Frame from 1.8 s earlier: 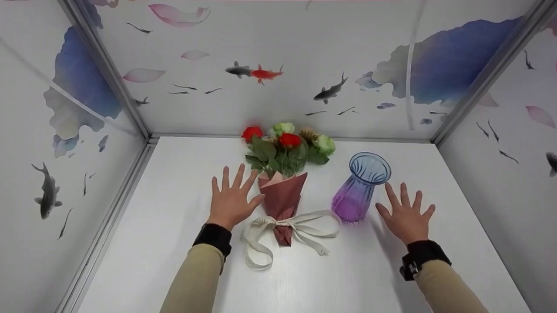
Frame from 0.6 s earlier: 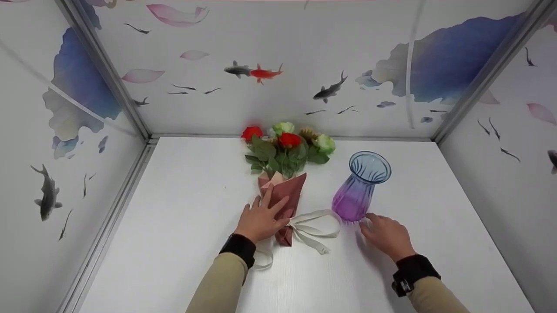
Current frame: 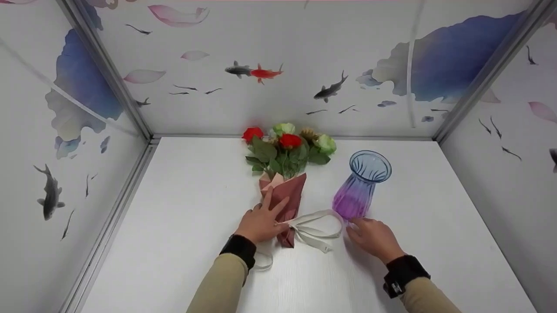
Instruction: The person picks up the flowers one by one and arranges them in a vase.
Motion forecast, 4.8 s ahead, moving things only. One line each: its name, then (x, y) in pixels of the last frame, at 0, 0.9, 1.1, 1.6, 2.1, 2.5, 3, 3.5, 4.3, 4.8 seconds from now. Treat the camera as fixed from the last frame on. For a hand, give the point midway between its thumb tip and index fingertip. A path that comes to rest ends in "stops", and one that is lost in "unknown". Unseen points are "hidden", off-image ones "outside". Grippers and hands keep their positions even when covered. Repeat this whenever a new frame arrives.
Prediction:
left hand: (292, 211) (291, 216) (290, 216) (287, 216) (284, 218) (282, 221) (268, 220) (265, 224) (270, 222) (269, 222)
right hand: (352, 227) (328, 233) (321, 234) (303, 238) (298, 240) stops

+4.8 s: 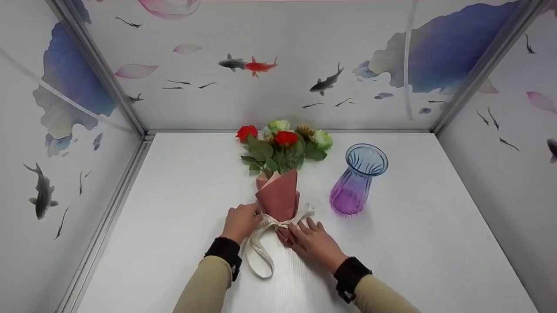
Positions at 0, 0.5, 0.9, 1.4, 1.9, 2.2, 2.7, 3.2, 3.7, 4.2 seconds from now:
left hand: (265, 217) (270, 210) (276, 213) (277, 217) (278, 217) (276, 217) (277, 218) (276, 218) (275, 215) (264, 210)
right hand: (296, 235) (305, 228) (316, 224) (325, 220) (312, 241) (308, 241) (309, 250) (314, 249) (317, 241) (315, 232)

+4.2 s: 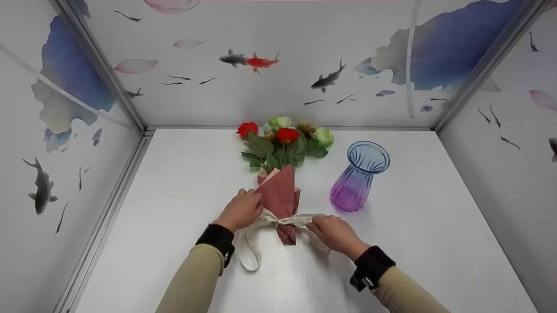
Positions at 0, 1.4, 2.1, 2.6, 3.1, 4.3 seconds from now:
left hand: (264, 207) (248, 214) (231, 215) (220, 207) (212, 205) (195, 209)
right hand: (315, 229) (329, 229) (335, 227) (341, 225) (352, 222) (378, 221)

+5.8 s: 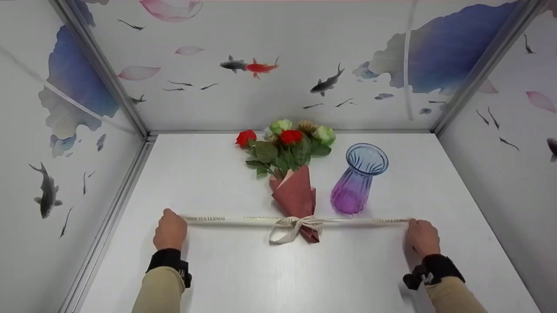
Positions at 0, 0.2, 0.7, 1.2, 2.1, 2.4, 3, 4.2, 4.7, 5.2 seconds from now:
left hand: (181, 219) (178, 220) (169, 224) (164, 227) (229, 198) (261, 205) (283, 213) (285, 221) (265, 218) (253, 216)
right hand: (415, 226) (417, 226) (425, 226) (428, 228) (391, 202) (368, 206) (341, 216) (334, 224) (348, 219) (356, 217)

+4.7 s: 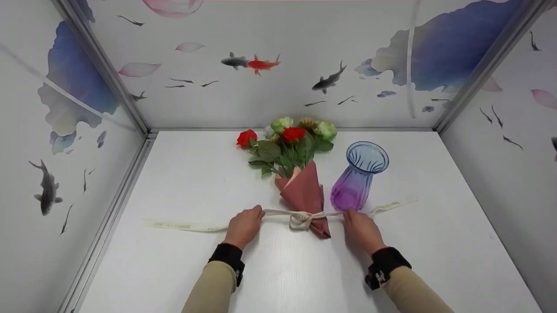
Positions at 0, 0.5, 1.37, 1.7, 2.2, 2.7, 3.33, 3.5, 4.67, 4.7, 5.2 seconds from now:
cream printed ribbon: (305, 217) (301, 215) (294, 218) (292, 218) (289, 213) (289, 211) (289, 210) (288, 210) (295, 214) stops
flower bouquet wrapped in pink paper: (298, 177) (297, 176) (287, 178) (285, 178) (283, 175) stops
left hand: (266, 216) (254, 214) (242, 209) (238, 207) (234, 206) (239, 198) (270, 201) (276, 205) (294, 210) stops
right hand: (349, 217) (358, 216) (384, 218) (394, 218) (398, 218) (387, 211) (354, 212) (338, 216) (303, 216) (303, 216) (309, 213)

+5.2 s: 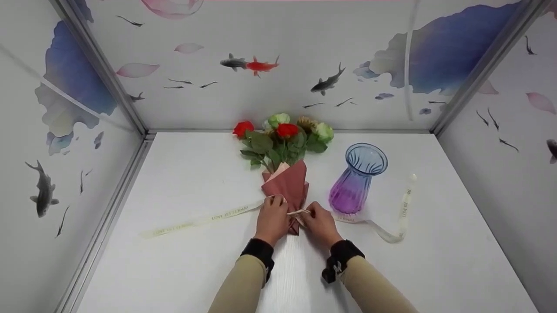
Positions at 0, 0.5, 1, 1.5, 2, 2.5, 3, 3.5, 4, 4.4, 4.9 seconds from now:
cream printed ribbon: (294, 213) (296, 209) (298, 212) (297, 207) (295, 209) (295, 213) (296, 217) (296, 227) (296, 232) (297, 232) (301, 235)
left hand: (291, 210) (284, 205) (276, 203) (269, 199) (260, 197) (249, 195) (241, 194) (233, 195) (239, 197) (235, 195) (239, 189)
right hand: (307, 215) (320, 207) (327, 207) (330, 202) (329, 202) (335, 201) (345, 202) (356, 205) (358, 204) (366, 205) (358, 203)

